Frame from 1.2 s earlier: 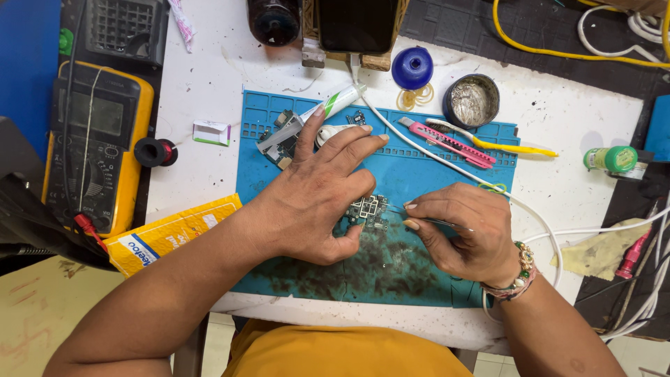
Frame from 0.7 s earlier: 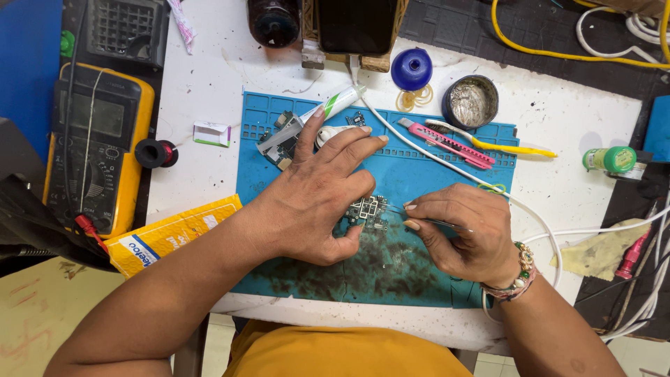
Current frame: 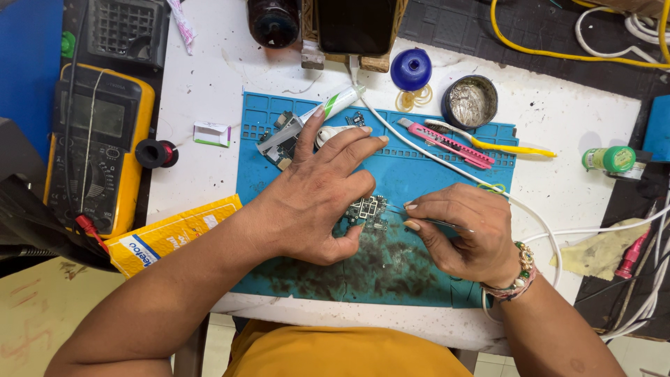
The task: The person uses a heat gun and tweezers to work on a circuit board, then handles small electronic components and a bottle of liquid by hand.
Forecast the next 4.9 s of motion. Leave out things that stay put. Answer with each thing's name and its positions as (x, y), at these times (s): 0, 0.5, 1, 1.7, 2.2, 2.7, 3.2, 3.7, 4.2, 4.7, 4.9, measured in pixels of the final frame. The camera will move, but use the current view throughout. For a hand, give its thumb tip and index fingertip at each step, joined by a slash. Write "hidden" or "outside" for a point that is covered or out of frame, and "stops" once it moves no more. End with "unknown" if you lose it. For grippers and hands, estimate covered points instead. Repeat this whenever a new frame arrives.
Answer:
metal tweezers: (429, 219) (430, 219) (429, 219) (430, 219) (505, 166) (518, 161) (488, 178) (447, 192) (458, 190) (473, 189) (474, 192)
left hand: (354, 232)/(354, 197) (353, 232)/(355, 197) (353, 232)/(355, 197) (354, 232)/(355, 197) (359, 229)/(358, 195) (360, 229)/(359, 194) (358, 227)/(357, 193) (359, 228)/(360, 192) (355, 191)/(362, 170) (362, 16)/(400, 41) outside/(364, 15)
right hand: (408, 220)/(413, 212) (407, 221)/(412, 212) (406, 220)/(412, 212) (408, 219)/(414, 211) (518, 162)/(499, 161) (543, 149)/(525, 154) (474, 176)/(473, 168) (430, 191)/(436, 182) (439, 185)/(448, 176) (453, 184)/(460, 172) (455, 187)/(464, 176)

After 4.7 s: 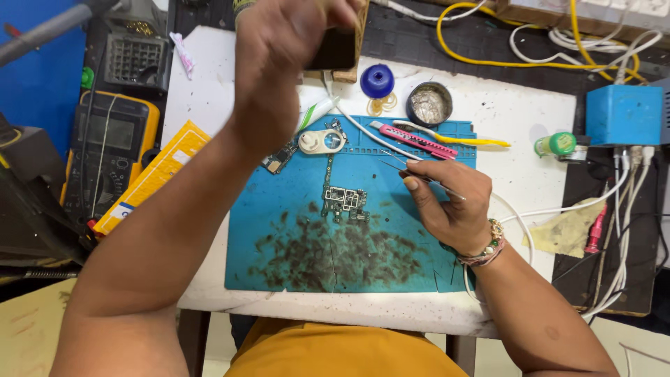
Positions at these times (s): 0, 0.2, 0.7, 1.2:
metal tweezers: (424, 178) (425, 180) (414, 182) (401, 172)
left hand: (297, 27)/(337, 51) outside/(300, 27) (320, 244)/(311, 235) (316, 249)/(301, 252)
right hand: (409, 177)/(413, 165) (411, 179)/(415, 167) (403, 185)/(404, 172) (523, 121)/(544, 113)

